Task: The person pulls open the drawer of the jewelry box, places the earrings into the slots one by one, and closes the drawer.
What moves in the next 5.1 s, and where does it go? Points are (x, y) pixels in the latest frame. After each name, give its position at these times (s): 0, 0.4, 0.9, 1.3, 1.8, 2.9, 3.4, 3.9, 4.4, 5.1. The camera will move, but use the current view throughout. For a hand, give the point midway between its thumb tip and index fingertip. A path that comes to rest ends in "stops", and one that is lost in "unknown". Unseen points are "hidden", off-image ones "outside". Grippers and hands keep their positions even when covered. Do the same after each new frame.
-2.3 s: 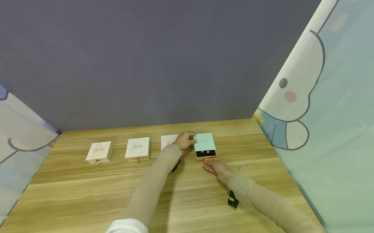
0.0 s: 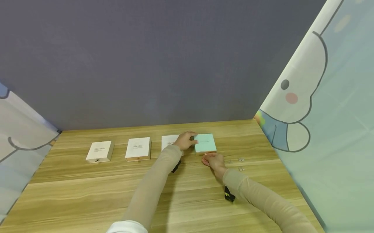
left hand: (198, 139) (198, 139) (198, 139) (198, 139) (193, 139) (159, 147) (159, 135) (162, 137) (164, 140) (164, 140)
right hand: (204, 158) (203, 158) (203, 158) (203, 158) (202, 160) (185, 169) (178, 164) (172, 160) stops

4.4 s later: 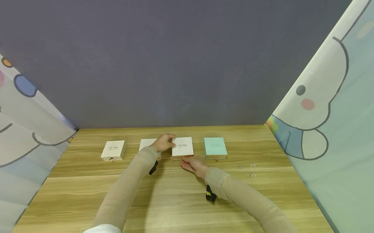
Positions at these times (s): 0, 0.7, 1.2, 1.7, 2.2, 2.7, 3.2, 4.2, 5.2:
right hand: (181, 161) (181, 162) (181, 163) (180, 166) (180, 166) (180, 166) (180, 167) (181, 171) (181, 173)

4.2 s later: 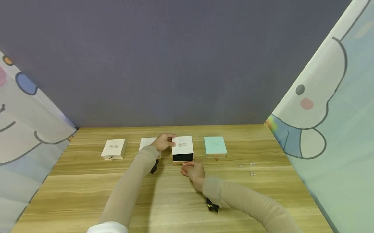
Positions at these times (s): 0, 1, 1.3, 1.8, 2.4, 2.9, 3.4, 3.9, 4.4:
right hand: (181, 169) (181, 171) (181, 172) (181, 174) (182, 175) (184, 182) (211, 170) (243, 157) (256, 160)

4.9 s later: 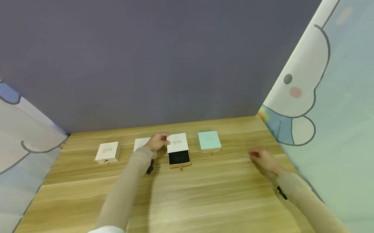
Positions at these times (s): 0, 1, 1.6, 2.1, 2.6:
small silver earring: (248, 155) (248, 156) (248, 155) (251, 149) (242, 148)
right hand: (252, 157) (251, 158) (251, 158) (254, 151) (244, 148)

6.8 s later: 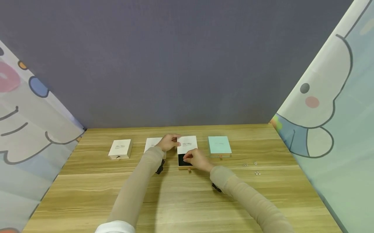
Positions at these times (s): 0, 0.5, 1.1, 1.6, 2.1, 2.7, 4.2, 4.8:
right hand: (182, 163) (183, 164) (183, 163) (183, 162) (183, 163) (184, 163) (215, 165) (243, 160)

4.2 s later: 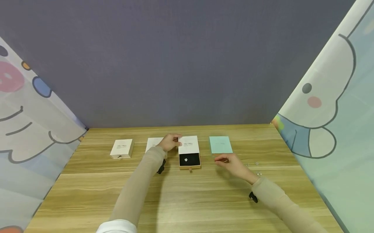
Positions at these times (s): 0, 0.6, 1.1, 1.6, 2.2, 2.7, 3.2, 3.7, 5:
small silver earring: (257, 163) (257, 163) (257, 163) (257, 163) (257, 163) (257, 164) (256, 164) (257, 163) (249, 159)
right hand: (216, 165) (244, 160) (257, 157) (262, 163) (259, 167) (259, 168) (259, 167) (259, 166) (251, 162)

